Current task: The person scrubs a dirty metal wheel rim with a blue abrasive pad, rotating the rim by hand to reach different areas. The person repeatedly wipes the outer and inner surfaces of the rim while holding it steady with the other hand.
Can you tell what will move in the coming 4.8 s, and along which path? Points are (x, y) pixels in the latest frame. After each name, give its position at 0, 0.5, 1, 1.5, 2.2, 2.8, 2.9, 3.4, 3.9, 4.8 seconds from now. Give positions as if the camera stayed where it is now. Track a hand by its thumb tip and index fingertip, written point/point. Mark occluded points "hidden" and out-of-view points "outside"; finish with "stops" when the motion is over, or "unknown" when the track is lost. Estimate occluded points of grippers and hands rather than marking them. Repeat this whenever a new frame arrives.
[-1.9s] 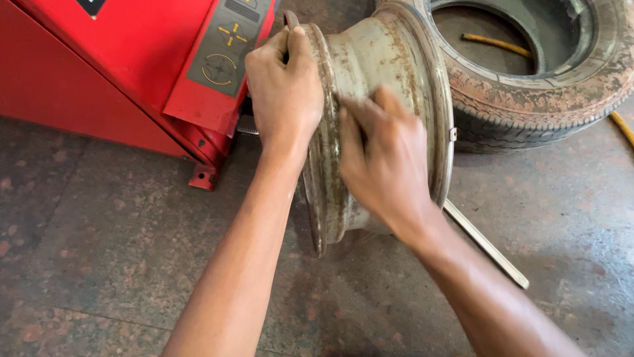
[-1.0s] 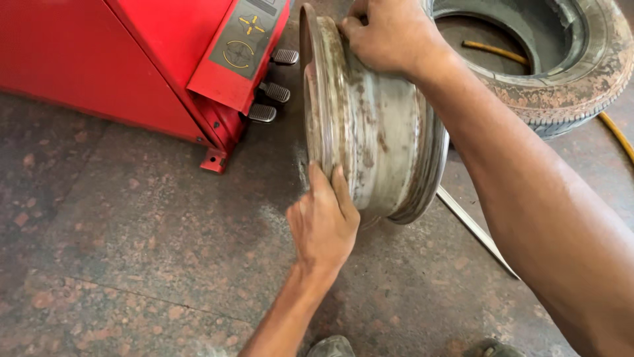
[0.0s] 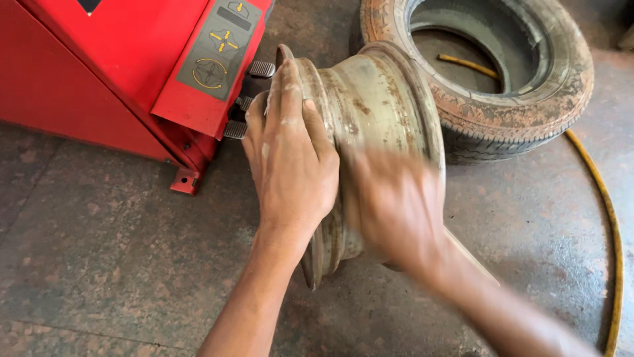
rusty metal wheel rim: (365, 149) (359, 164) (354, 160) (358, 157) (363, 146) (364, 144) (364, 150) (366, 161) (362, 171) (365, 147)
blue and brown abrasive pad: (361, 159) (377, 127) (394, 93) (380, 102) (341, 143) (341, 164) hidden hidden hidden hidden
left hand: (312, 103)/(283, 58) (311, 94)/(282, 46) (312, 96)/(285, 50) (302, 90)/(280, 38) (299, 70)/(281, 38) (297, 77)/(278, 40) (300, 76)/(279, 36) (306, 96)/(283, 47) (306, 112)/(289, 63) (306, 88)/(284, 45)
right hand: (355, 167)/(343, 141) (358, 100)/(353, 91) (361, 118)/(347, 100) (339, 122)/(340, 100) (351, 164)/(350, 142) (343, 155)/(338, 161) (344, 119)/(343, 133) (323, 55)/(331, 68) (342, 112)/(348, 125) (352, 158)/(349, 159)

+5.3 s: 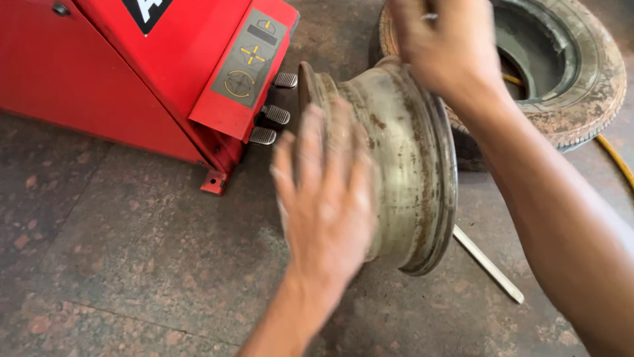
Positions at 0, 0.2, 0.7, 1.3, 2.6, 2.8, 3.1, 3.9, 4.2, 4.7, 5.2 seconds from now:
rusty metal wheel rim: (381, 167) (380, 167) (384, 169) (376, 164) (381, 167) (379, 177) (376, 185) (374, 168) (381, 148) (363, 160) (364, 143)
blue and brown abrasive pad: (408, 25) (417, 49) (376, 35) (353, 139) hidden hidden hidden hidden hidden (346, 207) hidden
left hand: (364, 162)/(346, 128) (368, 169)/(347, 146) (371, 215)/(360, 171) (343, 129)/(309, 76) (323, 87)/(308, 73) (325, 98)/(312, 79) (323, 114)/(304, 90) (318, 76)/(310, 72) (344, 207)/(320, 175) (314, 150)/(312, 150) (315, 93)/(297, 59)
right hand: (403, 3)/(404, 19) (437, 23)/(433, 28) (395, 58)/(393, 49) (364, 144)/(365, 129) (371, 160)/(368, 145) (350, 93)/(355, 91) (353, 122)/(356, 117) (352, 131)/(354, 123) (346, 53)/(353, 50) (347, 213)/(348, 194) (361, 172)/(354, 159)

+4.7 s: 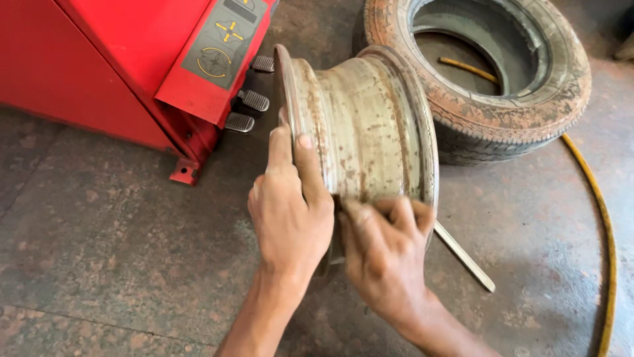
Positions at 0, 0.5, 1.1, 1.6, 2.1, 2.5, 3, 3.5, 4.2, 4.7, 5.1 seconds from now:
rusty metal wheel rim: (359, 154) (358, 136) (351, 133) (358, 125) (354, 135) (355, 124) (352, 128) stops
blue and brown abrasive pad: (339, 204) hidden hidden hidden hidden (375, 115) (366, 71) (373, 116) (372, 118) (371, 120) (365, 90)
left hand: (306, 141)/(304, 141) (308, 79)/(288, 41) (314, 62)/(288, 27) (314, 67)/(283, 22) (312, 56)/(288, 25) (308, 49)/(292, 18) (306, 49)/(299, 35) (309, 48)/(283, 11) (308, 52)/(284, 18) (309, 49)/(283, 11) (307, 53)/(285, 16)
right hand: (340, 210)/(341, 190) (354, 167)/(347, 153) (378, 94)/(368, 97) (373, 124)/(369, 118) (369, 73)/(371, 80) (371, 138)/(367, 118) (384, 110)/(365, 90) (382, 134)/(365, 106) (379, 103)/(368, 93) (374, 137)/(362, 113) (378, 114)/(362, 90)

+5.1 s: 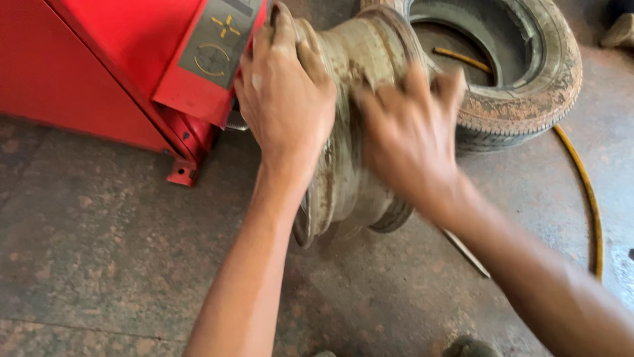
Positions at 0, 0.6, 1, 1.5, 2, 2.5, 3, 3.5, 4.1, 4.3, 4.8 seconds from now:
blue and brown abrasive pad: (363, 81) (372, 104) (380, 68) (393, 11) (432, 18) (389, 87) hidden hidden (393, 65) hidden hidden
left hand: (304, 43)/(279, 2) (308, 46)/(282, 4) (304, 45)/(279, 6) (361, 128)/(355, 86) (344, 96)/(350, 79) (331, 75)/(291, 21) (334, 83)/(295, 22) (338, 98)/(299, 39) (343, 125)/(305, 70) (341, 134)/(302, 81) (343, 144)/(306, 90)
right hand: (376, 106)/(359, 82) (371, 120)/(356, 91) (376, 90)/(373, 86) (391, 10)/outside (423, 35)/(436, 9) (389, 99)/(395, 80) (386, 66)/(387, 62) (391, 57)/(397, 64) (393, 70)/(404, 73) (383, 59)/(396, 70) (390, 63)/(402, 66)

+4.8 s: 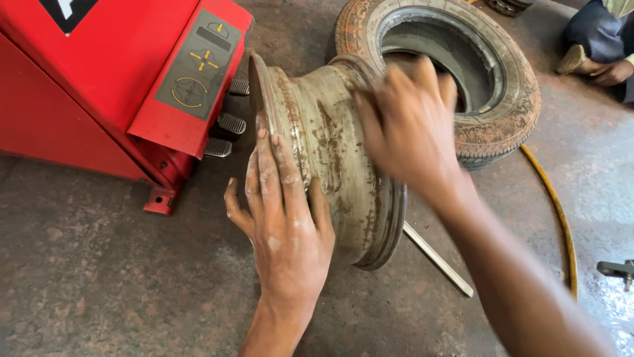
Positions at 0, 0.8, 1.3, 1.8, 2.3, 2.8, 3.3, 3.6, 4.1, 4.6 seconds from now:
rusty metal wheel rim: (332, 161) (334, 166) (338, 164) (336, 185) (323, 176) (310, 182) (307, 177) (304, 177) (299, 178) (295, 169)
blue and brown abrasive pad: hidden hidden hidden (345, 162) (343, 135) (355, 154) hidden hidden hidden hidden
left hand: (317, 182)/(276, 135) (323, 193)/(282, 150) (326, 194)/(291, 151) (365, 146)/(357, 155) (356, 142)/(336, 137) (369, 151)/(354, 157) (353, 119)/(338, 126) (363, 117)/(349, 127) (365, 132)/(349, 136) (357, 113)/(345, 117)
right hand: (360, 100)/(373, 102) (363, 111)/(355, 105) (386, 177)/(383, 150) (390, 200)/(373, 134) (343, 28)/(335, 50) (342, 23)/(328, 53) (339, 23)/(324, 53) (343, 19)/(320, 57) (335, 18)/(313, 58) (314, 36)/(309, 43)

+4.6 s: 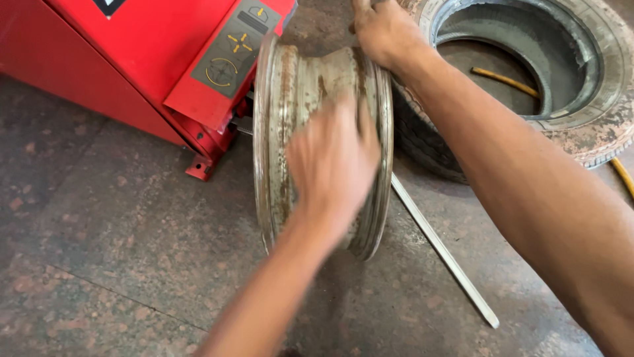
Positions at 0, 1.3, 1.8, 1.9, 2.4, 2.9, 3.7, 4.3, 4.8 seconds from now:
rusty metal wheel rim: (323, 149) (321, 144) (328, 140) (324, 139) (328, 137) (324, 152) (319, 180) (327, 186) (323, 172)
left hand: (364, 100)/(354, 102) (358, 107)/(351, 102) (360, 122)/(353, 128) (355, 100)/(348, 106) (361, 137)/(355, 136) (353, 68)/(348, 81) (360, 113)/(346, 112) (354, 84)/(345, 87) (360, 132)/(350, 132)
right hand: (357, 12)/(356, 19) (360, 9)/(368, 3) (358, 9)/outside (359, 17)/(358, 9) (357, 8)/(353, 3) (376, 1)/(385, 1) (424, 42)/(412, 36) (439, 49)/(400, 49) (423, 25)/(382, 41)

